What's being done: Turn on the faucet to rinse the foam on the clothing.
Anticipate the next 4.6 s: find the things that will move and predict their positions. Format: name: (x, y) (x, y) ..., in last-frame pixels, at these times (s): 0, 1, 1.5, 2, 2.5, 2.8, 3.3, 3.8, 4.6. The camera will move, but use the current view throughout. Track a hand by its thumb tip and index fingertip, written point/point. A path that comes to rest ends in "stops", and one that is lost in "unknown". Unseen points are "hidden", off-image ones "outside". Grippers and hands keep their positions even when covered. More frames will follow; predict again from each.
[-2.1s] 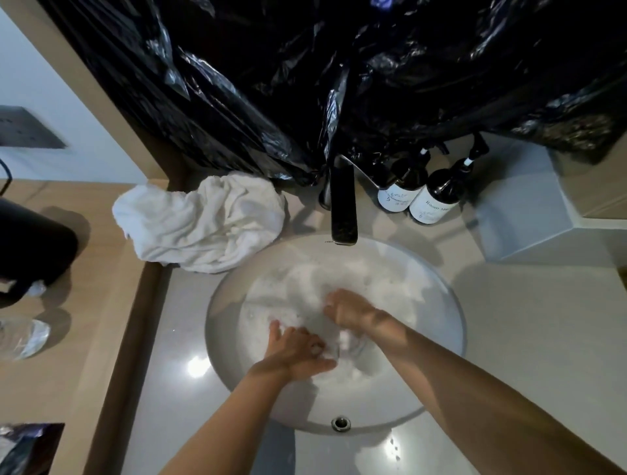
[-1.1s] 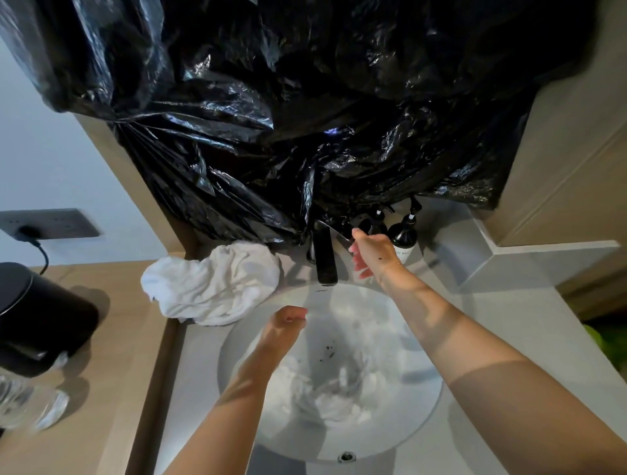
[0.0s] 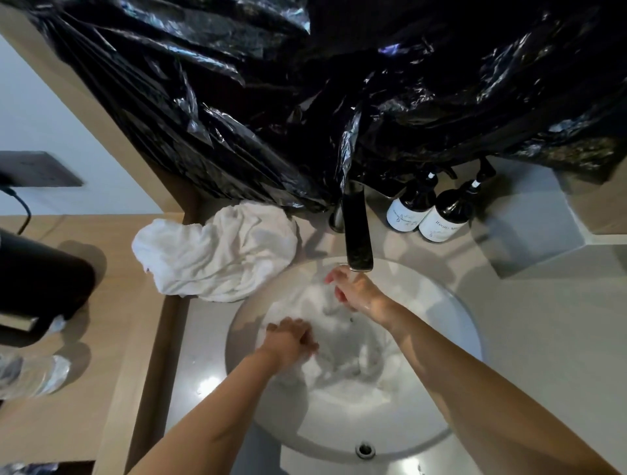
wet white garment: (328, 348) (355, 308) (379, 299) (390, 306) (380, 304) (381, 308) (354, 319) (362, 341) (377, 357)
left hand: (317, 341)/(308, 342) (332, 267)/(340, 280) (354, 262)/(372, 268) (374, 287)/(375, 283) (366, 268)/(380, 273) (383, 286)/(383, 287) (339, 316)/(347, 315) (310, 322)/(314, 307) (292, 255)/(302, 255)
right hand: (332, 270)/(328, 284) (356, 320)/(348, 297) (381, 307)/(390, 308) (417, 281)/(392, 290) (403, 290)/(402, 293) (397, 288)/(376, 320) (384, 293)/(355, 297) (426, 299)/(440, 324) (501, 228)/(546, 269)

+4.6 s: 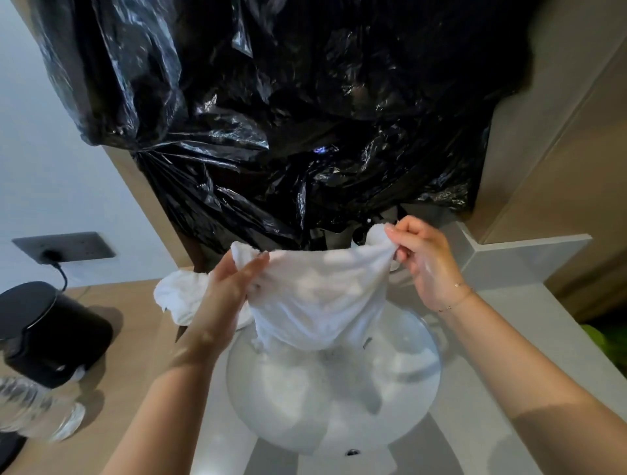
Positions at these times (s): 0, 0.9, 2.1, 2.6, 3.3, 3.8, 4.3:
wet white garment: (315, 294) (319, 316) (322, 318) (347, 321) (326, 313) (333, 323) (338, 331)
left hand: (269, 254)/(275, 257) (319, 294)/(314, 289) (288, 313)/(305, 325) unknown
right hand: (384, 229)/(405, 244) (350, 282)/(344, 274) (340, 305)/(336, 299) (350, 331)/(355, 327) (332, 307)/(329, 291) unknown

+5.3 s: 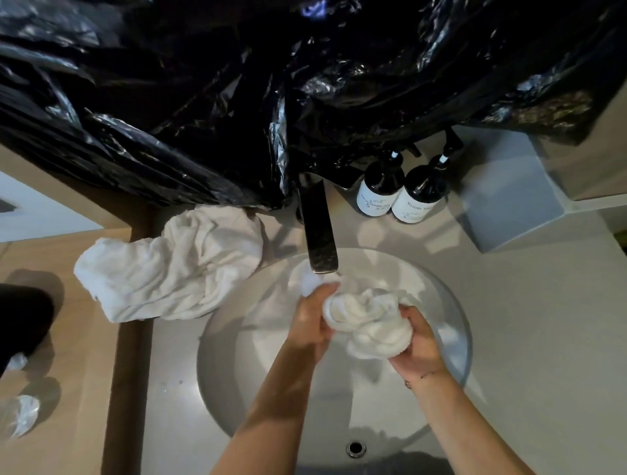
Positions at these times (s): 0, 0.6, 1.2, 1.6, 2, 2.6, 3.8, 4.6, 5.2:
wet white garment: (366, 320) (353, 306) (334, 324) (355, 315) (358, 315) (335, 319) (308, 311) (300, 330) (336, 309)
left hand: (338, 283)/(349, 280) (360, 281)/(350, 287) (321, 299)/(318, 304) (297, 266)/(331, 283) (309, 271)/(332, 281) (303, 287)/(302, 301) (261, 320)/(247, 310) (286, 377)/(283, 349) (315, 289)/(308, 306)
right hand: (400, 305)/(374, 299) (357, 275)/(355, 289) (356, 297)/(342, 305) (396, 295)/(384, 300) (394, 287)/(381, 288) (367, 287)/(351, 285) (376, 298)/(355, 284) (332, 268)/(302, 285) (379, 272)/(355, 274)

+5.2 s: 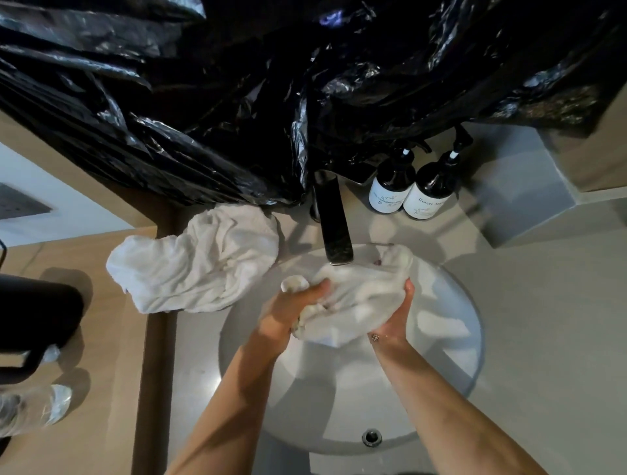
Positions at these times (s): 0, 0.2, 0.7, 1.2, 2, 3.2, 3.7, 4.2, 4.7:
wet white garment: (351, 302) (363, 300) (355, 307) (342, 312) (384, 302) (382, 280) (318, 288) (366, 291) (369, 308)
left hand: (331, 281)/(324, 300) (328, 274)/(319, 274) (291, 265)/(301, 277) (312, 300)/(306, 304) (389, 316)/(369, 302) (591, 109)/(454, 149) (213, 115)/(220, 129) (283, 309)/(275, 292) (381, 348)/(349, 259)
right hand: (392, 265)/(368, 269) (413, 283)/(382, 272) (413, 288)/(380, 280) (376, 280)/(352, 264) (440, 233)/(380, 240) (337, 382)/(372, 301) (388, 332)/(384, 303) (476, 233)/(457, 220) (398, 276)/(369, 228)

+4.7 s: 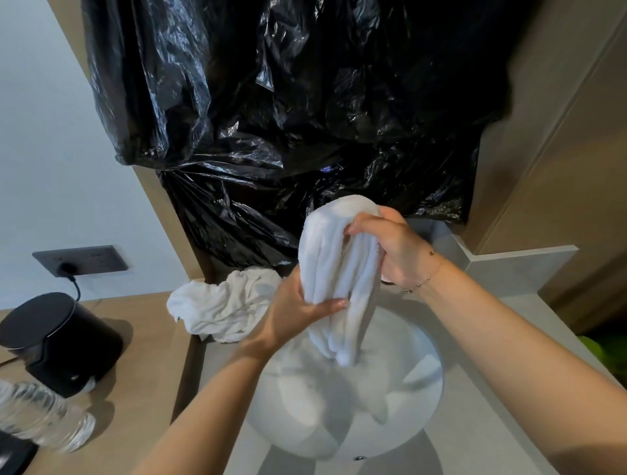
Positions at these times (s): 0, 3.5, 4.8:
wet white garment: (340, 269) (301, 335) (329, 335)
left hand: (349, 302)/(333, 263) (305, 333)/(307, 321) (308, 338)/(310, 336)
right hand: (343, 233)/(336, 225) (328, 324)/(312, 317) (349, 326)/(339, 320)

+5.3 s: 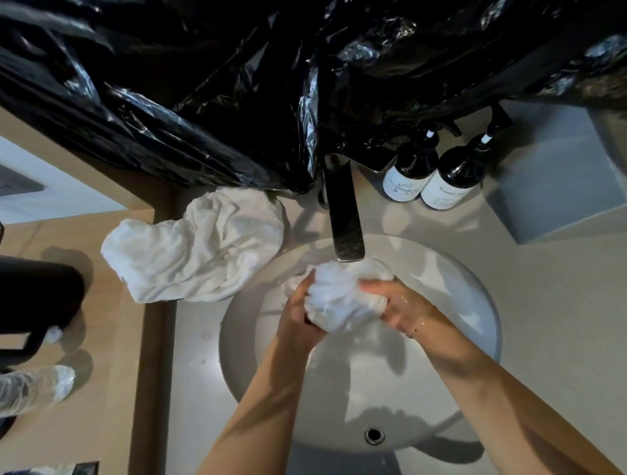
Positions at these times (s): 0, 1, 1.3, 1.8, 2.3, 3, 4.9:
wet white garment: (341, 294) (317, 282) (313, 284) (365, 309) (440, 311) (437, 308) (322, 293)
left hand: (323, 278)/(340, 278) (299, 267)/(307, 263) (297, 274)/(298, 275) (318, 294)/(321, 304) (332, 321)/(338, 302) (351, 266)/(356, 279) (314, 273)/(311, 272)
right hand: (358, 283)/(346, 273) (329, 258)/(321, 261) (320, 249)/(330, 257) (382, 278)/(372, 272) (449, 293)/(456, 284) (439, 287)/(446, 271) (340, 260)/(330, 273)

